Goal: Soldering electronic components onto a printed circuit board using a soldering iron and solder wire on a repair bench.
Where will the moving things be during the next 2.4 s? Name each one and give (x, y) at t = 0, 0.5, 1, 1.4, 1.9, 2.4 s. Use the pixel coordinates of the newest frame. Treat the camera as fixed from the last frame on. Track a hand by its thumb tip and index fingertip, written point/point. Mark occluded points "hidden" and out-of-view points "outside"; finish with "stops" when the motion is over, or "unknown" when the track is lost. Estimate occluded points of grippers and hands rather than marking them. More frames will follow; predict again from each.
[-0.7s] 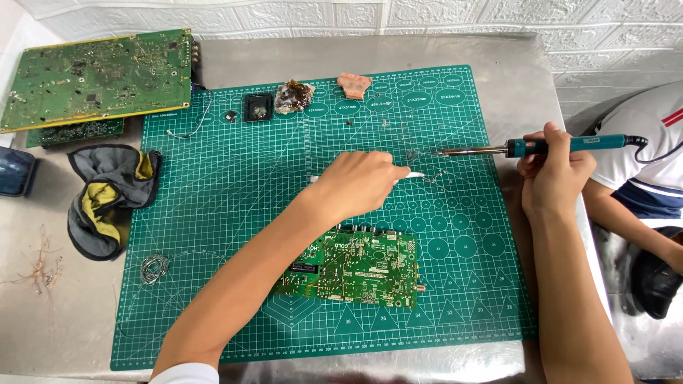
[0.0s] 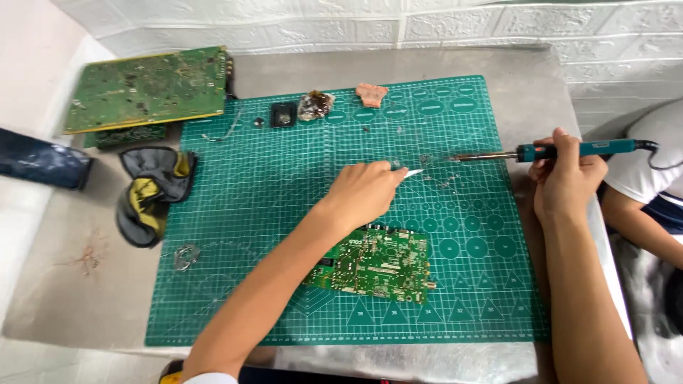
silver tweezers: (411, 173) (418, 177) (416, 182) (407, 181) (397, 174) (410, 180)
left hand: (389, 185)/(403, 168) (401, 190)/(415, 173) (400, 197)/(411, 179) (392, 203)/(401, 183) (381, 193)/(392, 177) (388, 196)/(387, 203)

